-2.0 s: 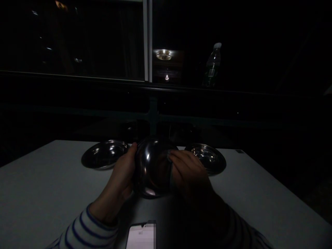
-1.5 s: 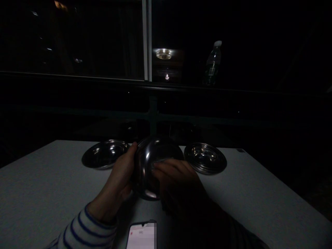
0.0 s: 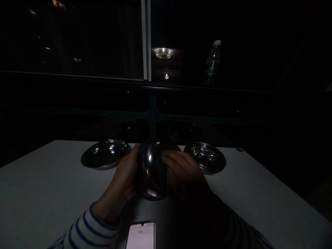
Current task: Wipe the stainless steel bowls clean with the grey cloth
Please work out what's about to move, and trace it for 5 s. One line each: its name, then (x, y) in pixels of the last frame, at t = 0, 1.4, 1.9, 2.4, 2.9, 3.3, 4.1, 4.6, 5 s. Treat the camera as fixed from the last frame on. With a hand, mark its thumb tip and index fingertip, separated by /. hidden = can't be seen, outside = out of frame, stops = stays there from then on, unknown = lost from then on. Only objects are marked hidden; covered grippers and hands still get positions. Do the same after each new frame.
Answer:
stainless steel bowl: (160, 169) (155, 162) (157, 165) (157, 166) (158, 165) (157, 166) (159, 167) stops
grey cloth: (166, 164) (157, 166) (163, 163) (161, 164) (165, 160) (172, 163) (161, 163) (166, 158) (171, 160)
right hand: (166, 171)/(160, 161) (165, 179)/(157, 169) (166, 176)/(158, 167) (168, 173)/(162, 164) (168, 174)/(162, 164) (173, 168)/(166, 160) (165, 181)/(158, 168) (166, 177)/(160, 165) (174, 167)/(167, 159)

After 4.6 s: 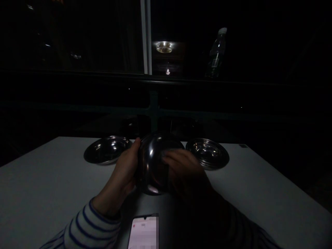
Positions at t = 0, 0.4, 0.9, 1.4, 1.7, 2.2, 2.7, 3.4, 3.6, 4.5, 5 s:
stainless steel bowl: (161, 163) (161, 163) (162, 164) (153, 148) (158, 152) (155, 153) (154, 152) (161, 163) stops
grey cloth: (167, 154) (172, 156) (165, 156) (166, 160) (163, 164) (168, 156) (171, 154) (168, 155) (173, 153) (163, 157) (163, 157)
left hand: (143, 141)/(147, 148) (143, 141)/(148, 148) (144, 141)/(148, 149) (127, 133)/(134, 137) (132, 135)/(140, 139) (128, 134)/(137, 139) (129, 136)/(135, 139) (142, 140)/(146, 148) stops
right hand: (167, 173)/(161, 161) (175, 163)/(168, 155) (163, 178)/(158, 166) (166, 181)/(157, 173) (162, 186)/(153, 177) (170, 175)/(163, 167) (172, 172)/(165, 165) (171, 173)/(163, 163) (178, 165)/(170, 156) (164, 178)/(158, 166) (161, 181)/(156, 167)

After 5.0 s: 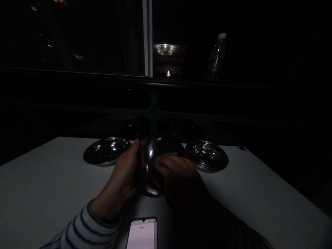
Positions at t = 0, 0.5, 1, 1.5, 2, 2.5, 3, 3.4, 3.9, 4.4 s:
stainless steel bowl: (161, 165) (151, 153) (158, 160) (158, 163) (158, 161) (160, 164) stops
grey cloth: (163, 159) (168, 158) (162, 165) (175, 152) (163, 162) (166, 157) (172, 156) (165, 159) (167, 156) (170, 155)
left hand: (142, 142)/(147, 150) (126, 136)/(133, 140) (135, 139)/(141, 145) (141, 141)/(146, 150) (137, 139)/(142, 146) (142, 141)/(147, 149) stops
right hand: (160, 183)/(156, 169) (170, 179)/(163, 171) (164, 186)/(155, 178) (180, 163)/(171, 155) (163, 183)/(155, 176) (168, 174)/(162, 166) (175, 168)/(167, 160) (168, 176)/(162, 165) (171, 172)/(164, 162) (173, 168)/(166, 159)

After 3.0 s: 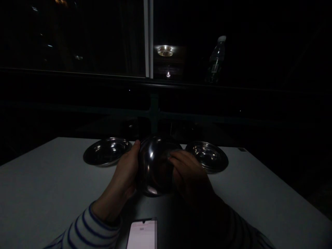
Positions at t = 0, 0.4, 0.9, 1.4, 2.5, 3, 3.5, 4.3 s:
stainless steel bowl: (160, 166) (162, 167) (161, 165) (161, 165) (166, 163) (160, 156) (160, 156) (168, 171)
grey cloth: (172, 157) (165, 160) (168, 157) (170, 156) (165, 160) (168, 159) (162, 161) (175, 159)
left hand: (142, 143)/(148, 149) (144, 144)/(149, 151) (144, 143)/(150, 149) (142, 143)/(149, 149) (143, 142)/(149, 148) (135, 139)/(144, 142) (134, 139)/(143, 142) (148, 148)/(153, 155)
right hand: (175, 169)/(167, 160) (168, 177)/(162, 166) (171, 173)/(164, 163) (173, 169)/(166, 160) (164, 182)/(156, 172) (168, 184)/(158, 170) (168, 180)/(158, 167) (175, 164)/(168, 148)

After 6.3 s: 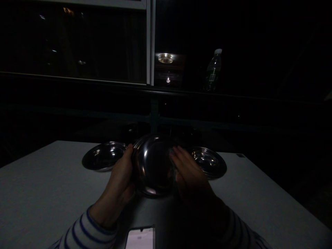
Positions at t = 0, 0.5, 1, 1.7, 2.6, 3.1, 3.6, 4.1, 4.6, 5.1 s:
stainless steel bowl: (157, 166) (161, 162) (162, 162) (164, 172) (159, 166) (163, 165) (164, 170) (166, 177) (167, 178) (170, 181)
grey cloth: (174, 166) (163, 171) (170, 161) (172, 156) (178, 151) (159, 168) (161, 165) (170, 161) (178, 157) (181, 158)
left hand: (135, 147)/(143, 149) (135, 148)/(143, 149) (137, 148)/(145, 150) (143, 151)/(151, 156) (137, 148)/(145, 151) (137, 148)/(147, 150) (144, 151)/(151, 157) (148, 152)/(155, 163) (147, 151)/(161, 165) (149, 152)/(162, 174)
right hand: (175, 172)/(167, 158) (160, 197)/(149, 183) (164, 188)/(152, 174) (165, 180)/(157, 163) (172, 175)/(165, 158) (157, 194)/(144, 179) (154, 193)/(144, 181) (169, 179)/(163, 162) (180, 167)/(173, 152) (183, 165)/(174, 153)

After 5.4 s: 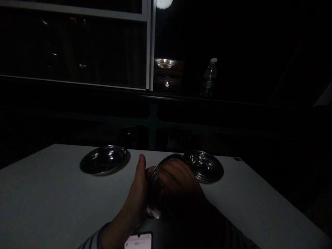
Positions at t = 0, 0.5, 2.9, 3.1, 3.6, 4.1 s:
grey cloth: (179, 166) (181, 174) (165, 163) (176, 165) (179, 165) hidden
left hand: (145, 156)/(158, 178) (147, 157)/(157, 172) (152, 161)/(161, 180) (152, 160)/(162, 184) (150, 159)/(158, 183) (153, 159)/(157, 177)
right hand: (160, 188)/(154, 177) (152, 199)/(145, 183) (167, 181)/(161, 165) (176, 172)/(169, 158) (183, 167)/(174, 155) (169, 178)/(161, 166)

